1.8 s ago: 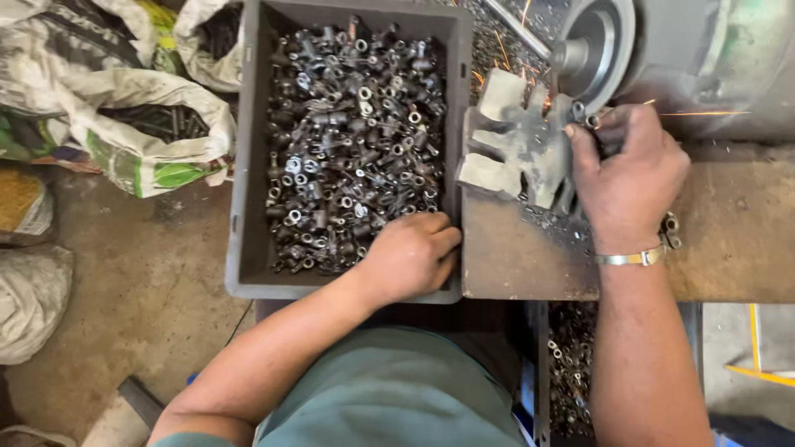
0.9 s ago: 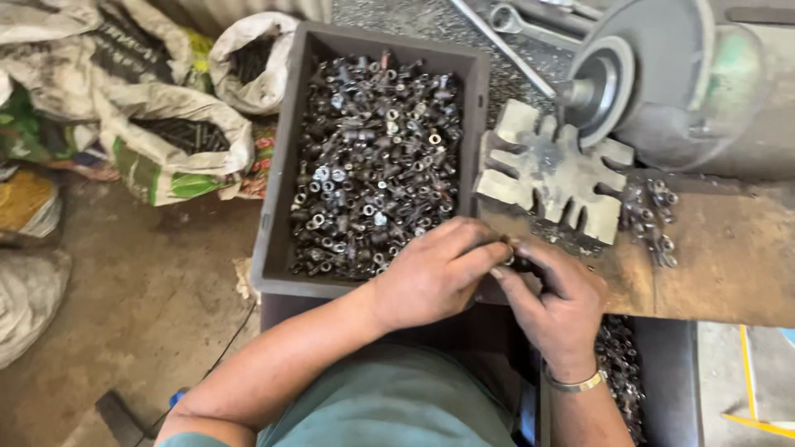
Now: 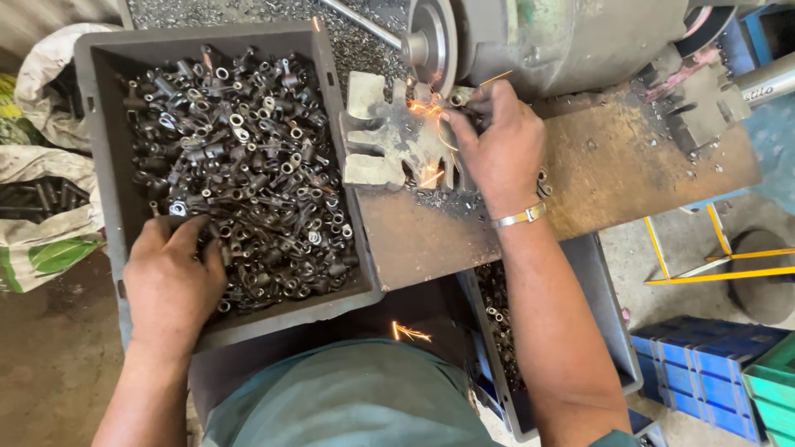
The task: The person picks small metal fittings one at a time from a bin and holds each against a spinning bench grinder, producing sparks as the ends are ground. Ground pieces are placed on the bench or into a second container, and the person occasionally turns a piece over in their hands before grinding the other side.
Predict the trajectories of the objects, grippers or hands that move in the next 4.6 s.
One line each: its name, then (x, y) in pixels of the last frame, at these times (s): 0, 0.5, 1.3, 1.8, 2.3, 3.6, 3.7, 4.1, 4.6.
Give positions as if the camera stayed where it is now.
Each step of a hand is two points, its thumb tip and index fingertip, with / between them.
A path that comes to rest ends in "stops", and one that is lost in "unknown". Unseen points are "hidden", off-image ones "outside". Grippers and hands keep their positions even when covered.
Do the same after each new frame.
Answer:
dark metal fitting: hidden (256, 261) (458, 123) (461, 123) (464, 107) hidden hidden hidden hidden
dark metal fitting: hidden hidden hidden hidden hidden (461, 123) (462, 117) (468, 105) hidden
left hand: (215, 243)/(204, 218) (274, 263)/(273, 251) (214, 220)/(196, 199) (212, 231)/(197, 215) (231, 221)/(203, 220) (243, 203)/(227, 192) (245, 206)/(231, 194) (252, 206)/(239, 194) (313, 196)/(315, 193)
right hand: (447, 115)/(483, 99) (470, 180)/(494, 173) (441, 132)/(466, 112) (449, 126)/(477, 118) (451, 115)/(480, 101) (446, 132)/(471, 113) (443, 124)/(470, 110) (448, 115)/(487, 100) (489, 148)/(510, 142)

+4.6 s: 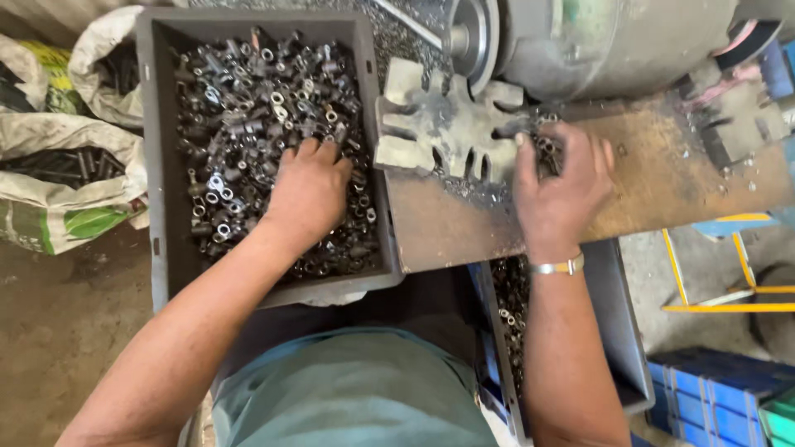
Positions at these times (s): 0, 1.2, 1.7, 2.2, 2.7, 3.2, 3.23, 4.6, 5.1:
bunch of dark metal fittings: (547, 144) (547, 144) (547, 144) (544, 123) hidden hidden hidden hidden hidden
dark metal fitting: hidden hidden hidden hidden hidden (466, 212) (490, 192) (547, 140) (547, 140)
dark metal fitting: hidden hidden hidden hidden hidden hidden hidden (374, 155) (427, 165)
left hand: (338, 178)/(339, 176) (364, 179)/(357, 139) (371, 186)/(363, 161) (254, 116)/(236, 98) (251, 109)/(238, 102) (418, 220)/(412, 179) (404, 187)/(392, 152) (373, 172)/(378, 147) (410, 205)/(400, 158)
right hand: (516, 141)/(538, 136) (469, 112)/(497, 99) (465, 97)/(494, 91) (514, 132)/(528, 97) (588, 274)/(606, 232) (464, 223)/(478, 194) (472, 201)/(487, 174) (407, 192)/(432, 151) (420, 187)/(432, 134)

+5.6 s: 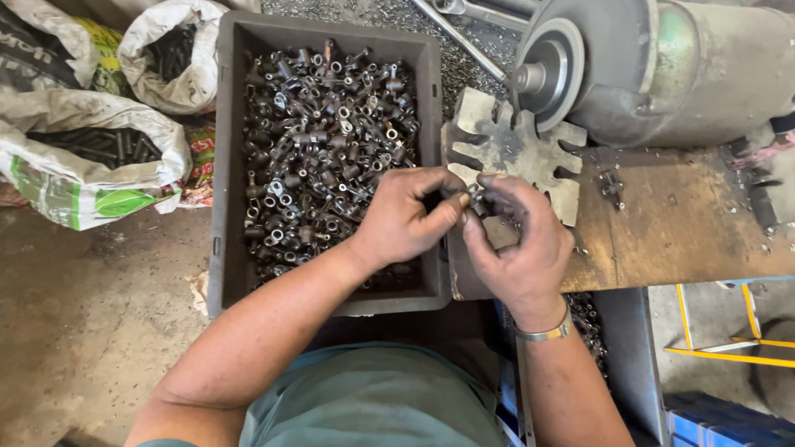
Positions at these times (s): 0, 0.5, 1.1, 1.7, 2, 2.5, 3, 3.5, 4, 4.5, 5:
dark metal fitting: (479, 199) (558, 153) (562, 139) hidden hidden hidden hidden hidden hidden hidden hidden
dark metal fitting: hidden hidden hidden (482, 226) (555, 162) (570, 140) (586, 172) hidden hidden hidden hidden
dark metal fitting: hidden hidden hidden hidden hidden hidden (382, 132) (456, 211) (561, 150) (560, 146) (545, 140)
left hand: (469, 204)/(465, 197) (307, 142)/(297, 135) (340, 131)/(348, 121) (467, 213)/(472, 204) (384, 139)/(368, 125) (348, 147)/(324, 139) (374, 132)/(388, 114) (457, 176)/(455, 204) (372, 158)/(343, 138) (335, 127)/(319, 113) (359, 136)/(369, 113)
right hand: (470, 218)/(500, 180) (534, 160)/(572, 138) (537, 144)/(576, 137) (466, 234)/(492, 210) (537, 168)/(569, 153) (543, 147)/(588, 139) (562, 169)/(597, 158) (451, 218)/(475, 198) (545, 152)/(573, 151) (540, 149)/(574, 147) (526, 143)/(559, 142)

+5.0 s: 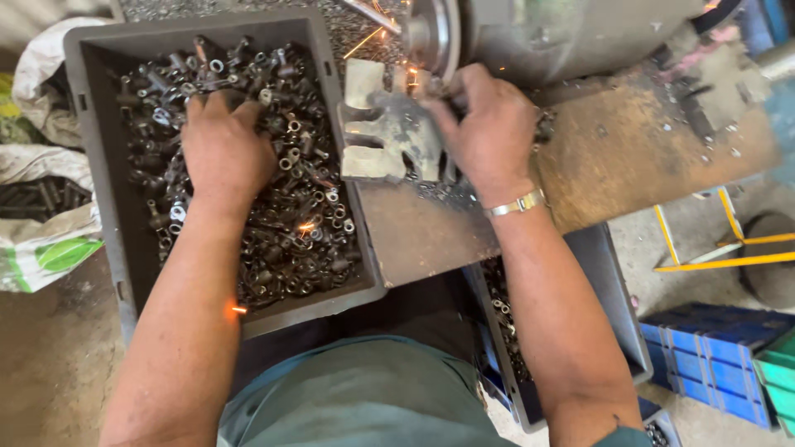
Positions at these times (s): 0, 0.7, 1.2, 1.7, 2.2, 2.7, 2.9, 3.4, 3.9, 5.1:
dark metal fitting: hidden (391, 172) (457, 98) (462, 93) (527, 133) hidden hidden hidden hidden hidden
dark metal fitting: hidden hidden hidden hidden hidden hidden hidden (369, 190) (389, 195) (455, 104)
left hand: (259, 133)/(262, 105) (315, 161)/(315, 142) (311, 186)/(316, 163) (322, 183)/(322, 163) (327, 168)/(312, 154) (316, 201)/(305, 174) (312, 208)/(315, 189) (352, 213)/(335, 192) (401, 207)/(395, 193) (260, 200)/(241, 163)
right hand: (429, 102)/(461, 94) (377, 172)/(395, 143) (445, 103)/(472, 96) (441, 95)/(474, 85) (429, 172)/(447, 146) (365, 176)/(372, 151) (368, 186)/(373, 162) (362, 205)/(378, 167) (400, 216)/(414, 189) (429, 117)/(459, 97)

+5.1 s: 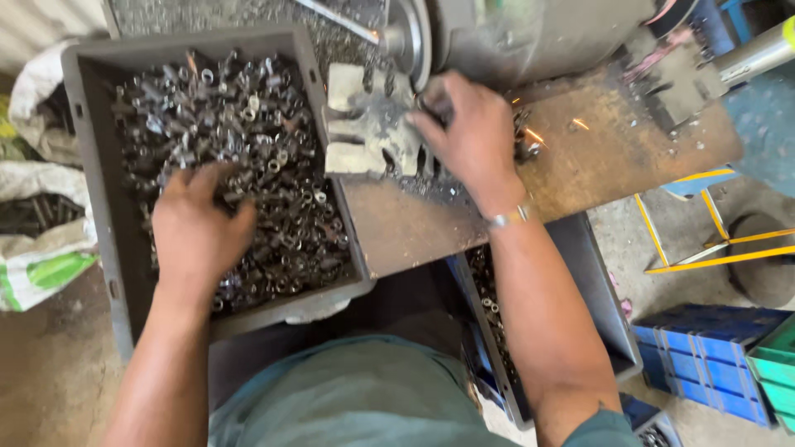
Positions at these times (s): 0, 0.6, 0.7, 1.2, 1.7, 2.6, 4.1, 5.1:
dark metal fitting: hidden (416, 172) (437, 131) (446, 98) (432, 109) hidden hidden hidden
dark metal fitting: hidden hidden hidden hidden hidden hidden (419, 159) (427, 106)
left hand: (250, 204)/(230, 168) (337, 221)/(308, 209) (247, 203)/(210, 185) (195, 214)/(160, 212) (200, 221)/(170, 217) (196, 201)/(161, 202) (318, 221)/(298, 186) (205, 191)/(178, 183)
right hand: (408, 120)/(436, 100) (406, 182)/(421, 155) (425, 142)/(447, 102) (431, 106)/(462, 87) (408, 124)/(434, 96) (426, 119)/(447, 93) (410, 170)/(427, 144) (403, 115)/(426, 91)

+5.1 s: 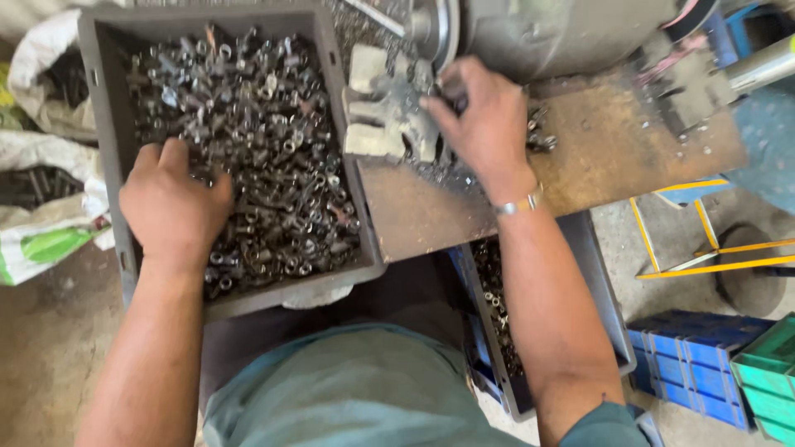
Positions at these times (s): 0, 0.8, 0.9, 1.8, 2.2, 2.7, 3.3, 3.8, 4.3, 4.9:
dark metal fitting: hidden hidden hidden hidden (315, 209) (449, 141) (462, 88) (466, 105) hidden hidden
dark metal fitting: hidden hidden hidden hidden hidden hidden hidden hidden (360, 215) (458, 92)
left hand: (217, 168)/(190, 159) (310, 232)/(311, 199) (305, 243)/(310, 214) (289, 234)/(302, 202) (318, 189)/(315, 186) (323, 185)/(310, 149) (265, 165)/(255, 151) (337, 236)/(345, 211) (357, 187)/(354, 199) (247, 150)/(224, 126)
right hand: (422, 102)/(447, 79) (441, 122)/(467, 94) (439, 111)/(467, 94) (436, 106)/(459, 72) (367, 253)/(382, 206) (425, 141)/(449, 116) (450, 93)/(477, 79) (447, 106)/(472, 87) (364, 245)/(383, 204) (442, 99)/(466, 86)

